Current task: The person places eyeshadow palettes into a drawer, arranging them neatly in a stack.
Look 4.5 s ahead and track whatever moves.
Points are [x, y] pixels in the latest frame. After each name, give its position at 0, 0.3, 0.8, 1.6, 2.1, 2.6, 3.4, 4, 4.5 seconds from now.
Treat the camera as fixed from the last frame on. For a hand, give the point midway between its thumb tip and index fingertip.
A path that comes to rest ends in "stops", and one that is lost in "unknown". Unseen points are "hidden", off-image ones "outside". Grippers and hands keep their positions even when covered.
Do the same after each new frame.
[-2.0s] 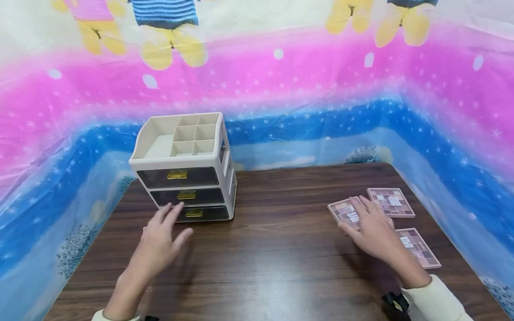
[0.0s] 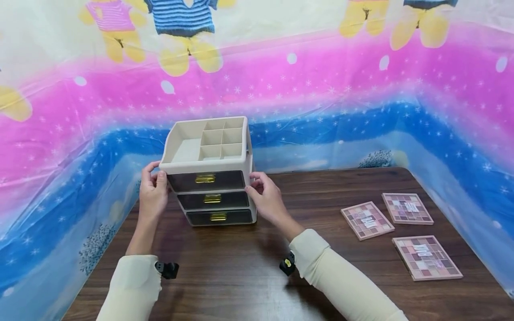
cream plastic drawer organizer: [210, 169] [224, 170] [257, 172] [292, 173] stops
clear drawer with gold handle: [206, 181] [222, 182] [255, 184] [292, 185] [292, 185] [292, 186] [296, 204] [296, 211] [297, 211]
left hand: [162, 165] [176, 165] [209, 167] [243, 167] stops
right hand: [243, 180] [259, 181] [291, 184] [328, 184] [281, 186] [279, 184] [284, 216] [286, 232] [369, 191]

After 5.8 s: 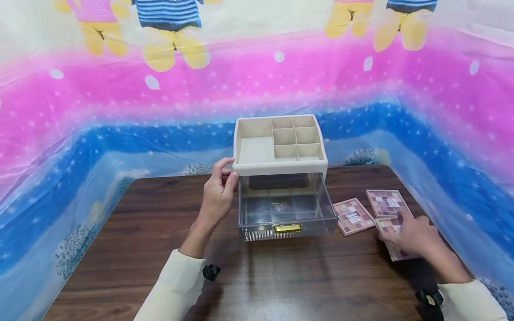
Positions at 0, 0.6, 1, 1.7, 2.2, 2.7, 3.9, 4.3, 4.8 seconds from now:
pink eyeshadow palette: [399, 239] [352, 175] [313, 181] [291, 205] stops
pink eyeshadow palette: [353, 217] [353, 217] [353, 217] [353, 217] [353, 217] [350, 217] [355, 179] [339, 167] [315, 182]
right hand: [376, 214] [341, 170] [303, 181] [319, 174] [336, 188] [335, 206] [339, 172] [328, 167] [306, 183]

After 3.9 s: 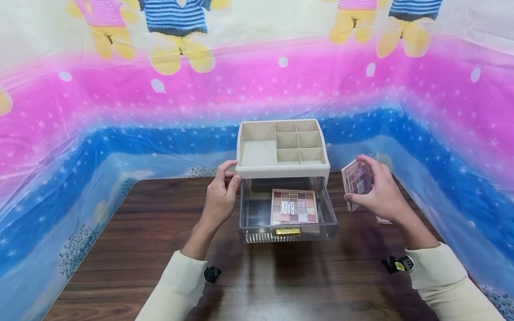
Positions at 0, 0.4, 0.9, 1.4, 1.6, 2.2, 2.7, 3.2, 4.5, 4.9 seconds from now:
pink eyeshadow palette: [357, 183] [341, 170] [317, 185] [311, 190] [298, 202] [296, 207] stops
pink eyeshadow palette: [386, 218] [386, 218] [386, 218] [386, 218] [386, 218] [386, 218] [389, 210] [388, 209] [331, 177] [308, 188]
right hand: [341, 175] [330, 170] [309, 186] [300, 193] [300, 193] [351, 168] [368, 189] [371, 204] [324, 177] [304, 190]

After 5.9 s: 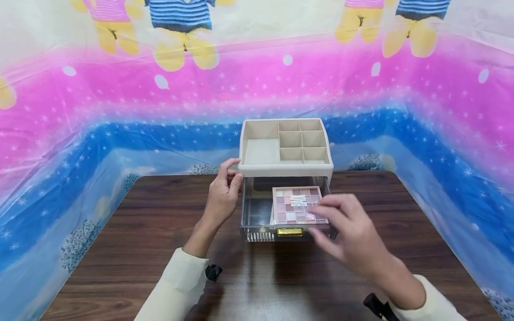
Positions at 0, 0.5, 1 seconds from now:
right hand: [301, 214] [277, 232] unknown

